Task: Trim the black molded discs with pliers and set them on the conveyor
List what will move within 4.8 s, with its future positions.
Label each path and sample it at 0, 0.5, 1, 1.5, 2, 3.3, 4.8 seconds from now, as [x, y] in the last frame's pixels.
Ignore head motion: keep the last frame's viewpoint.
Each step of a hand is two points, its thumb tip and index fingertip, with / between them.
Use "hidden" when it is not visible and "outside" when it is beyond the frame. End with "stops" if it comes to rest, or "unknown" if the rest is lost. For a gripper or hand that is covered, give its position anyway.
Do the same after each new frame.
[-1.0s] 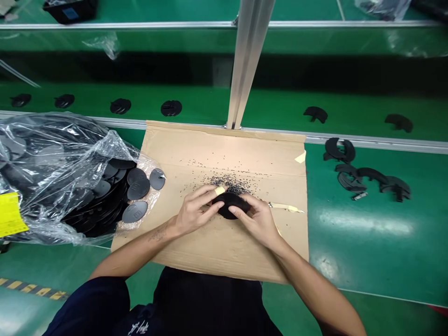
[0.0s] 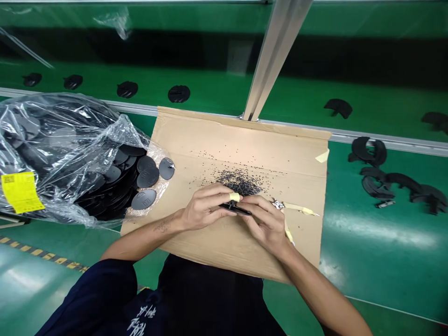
yellow-handled pliers: [289, 214] [289, 214] [289, 214] [284, 216] [263, 200] [259, 202] [272, 206]
black molded disc assembly: [235, 209] [233, 210] [233, 211] [224, 191] [221, 193] [223, 201] [222, 194]
left hand: [237, 213]/[244, 196] [236, 215]/[241, 204] [226, 230]/[244, 205] [226, 183]/[229, 179] [230, 198]/[233, 188] [233, 204]/[235, 193] [230, 197]/[232, 193]
right hand: [241, 210]/[233, 204] [239, 212]/[232, 209] [237, 209]/[232, 206] [277, 222]/[287, 197] [257, 202]/[255, 184] [251, 204]/[253, 188] [259, 211]/[257, 193]

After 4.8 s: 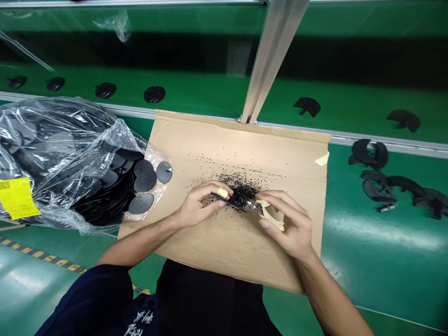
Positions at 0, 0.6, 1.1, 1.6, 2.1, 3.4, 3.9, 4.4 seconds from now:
yellow-handled pliers: [269, 214] [272, 210] [258, 213] [256, 214] [257, 211] [293, 226] [291, 218] [291, 218]
black molded disc assembly: [220, 198] [227, 203] [229, 208] [229, 210] [231, 212] [211, 102] [193, 103] [193, 103]
black curved molded piece: [307, 105] [307, 105] [307, 105] [307, 105] [307, 105] [307, 105] [291, 98] hidden
left hand: [226, 202]/[229, 198] [224, 204]/[226, 199] [225, 205]/[225, 204] [226, 207]/[226, 206] [226, 210]/[227, 209] [204, 99]/[207, 93] [129, 215]/[141, 190] [158, 180]/[162, 184]
right hand: [256, 217]/[254, 198] [259, 214]/[257, 193] [250, 213]/[253, 194] [248, 213]/[250, 194] [251, 213]/[250, 198] [312, 239]/[311, 222] [288, 97]/[291, 96] unknown

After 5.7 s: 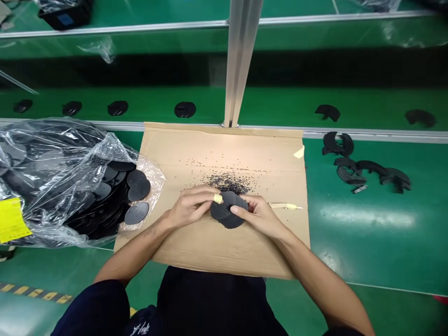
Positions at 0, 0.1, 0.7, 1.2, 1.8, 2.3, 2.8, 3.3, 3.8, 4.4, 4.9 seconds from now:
black curved molded piece: [231, 211] [229, 210] [224, 209] [220, 221] [218, 217] [219, 218] [219, 218] [217, 217] [218, 218] [215, 219] [209, 208]
left hand: [213, 198]/[222, 200] [212, 198]/[222, 200] [224, 213]/[226, 197] [223, 227]/[227, 213] [219, 207]/[221, 198] [221, 209]/[224, 199] [221, 210]/[224, 200] [222, 224]/[227, 204] [222, 225]/[226, 209] [224, 222]/[223, 210] [219, 210]/[220, 200]
right hand: [228, 208]/[231, 212] [228, 206]/[231, 211] [229, 210]/[225, 206] [225, 218]/[224, 218] [220, 216]/[226, 217] [222, 213]/[229, 219] [222, 213]/[228, 219] [226, 216]/[219, 213] [226, 218]/[218, 216] [229, 216]/[224, 216] [255, 220]/[259, 198]

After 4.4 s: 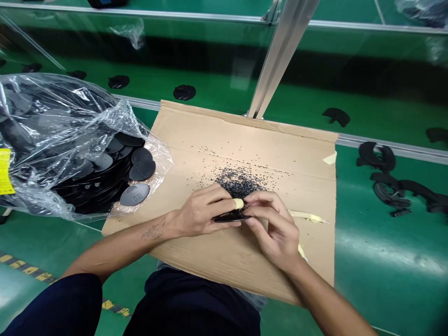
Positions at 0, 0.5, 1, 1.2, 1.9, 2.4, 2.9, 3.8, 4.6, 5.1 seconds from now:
yellow-handled pliers: [305, 222] [305, 222] [273, 206] [265, 210] [262, 216] [264, 208] [253, 223] [267, 215] [262, 220] [283, 197]
black curved molded piece: [231, 216] [225, 201] [224, 201] [224, 199] [228, 207] [228, 195] [235, 199] [241, 209] [242, 220] [240, 202]
left hand: [240, 221]/[239, 207] [235, 206]/[237, 195] [238, 208]/[240, 196] [238, 207]/[238, 194] [239, 213]/[240, 202] [235, 198]/[238, 188] [235, 201]/[241, 191] [227, 200]/[246, 198] [228, 204]/[249, 207] [229, 197]/[241, 192]
right hand: [247, 216]/[242, 214] [275, 227]/[281, 202] [267, 205]/[263, 186] [253, 210]/[251, 190] [254, 214]/[251, 201] [255, 208]/[255, 192] [244, 224]/[244, 209] [260, 211]/[261, 193] [266, 211]/[261, 201] [273, 197]/[278, 182]

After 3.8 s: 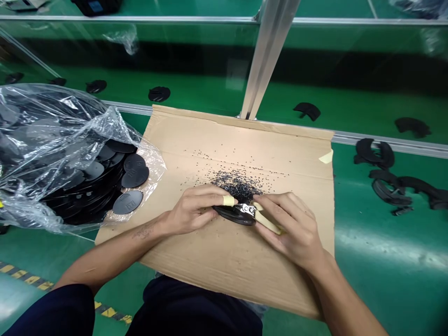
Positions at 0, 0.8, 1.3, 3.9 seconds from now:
yellow-handled pliers: [262, 217] [260, 223] [280, 205] [307, 225]
black curved molded piece: [234, 214] [234, 225] [232, 207] hidden
left hand: [220, 204]/[238, 202] [220, 208]/[240, 212] [221, 201]/[232, 196] unknown
right hand: [254, 215]/[253, 196] [260, 214]/[254, 204] [267, 200]/[271, 183] unknown

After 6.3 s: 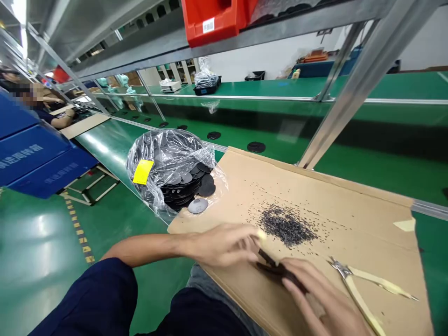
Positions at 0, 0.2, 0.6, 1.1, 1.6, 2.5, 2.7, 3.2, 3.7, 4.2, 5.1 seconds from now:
black curved molded piece: [279, 271] [288, 236] [284, 237] [299, 245] [291, 249] [289, 248] [288, 248] [288, 248] [286, 247] [285, 249] [281, 252]
small black oval disc: [206, 187] [208, 186] [221, 188] [280, 220] [282, 234] [282, 236] [282, 237] [281, 237] hidden hidden hidden
left hand: [252, 252]/[260, 241] [208, 195]/[209, 191] [219, 193]/[222, 191] [281, 218]/[279, 204] [281, 232]/[294, 219] [288, 241]/[297, 221] [287, 239]/[298, 221] [287, 241]/[295, 221] [289, 247]/[295, 233] [287, 249]/[294, 236] [289, 253]/[292, 239]
right hand: [288, 286]/[274, 266] [294, 232]/[288, 224] [293, 231]/[284, 227] [306, 238]/[298, 238] [296, 239]/[295, 251] [292, 239]/[293, 247] [291, 239]/[291, 248] [292, 242]/[290, 248] [293, 250]/[287, 245] [291, 250]/[287, 250] [289, 253]/[282, 247]

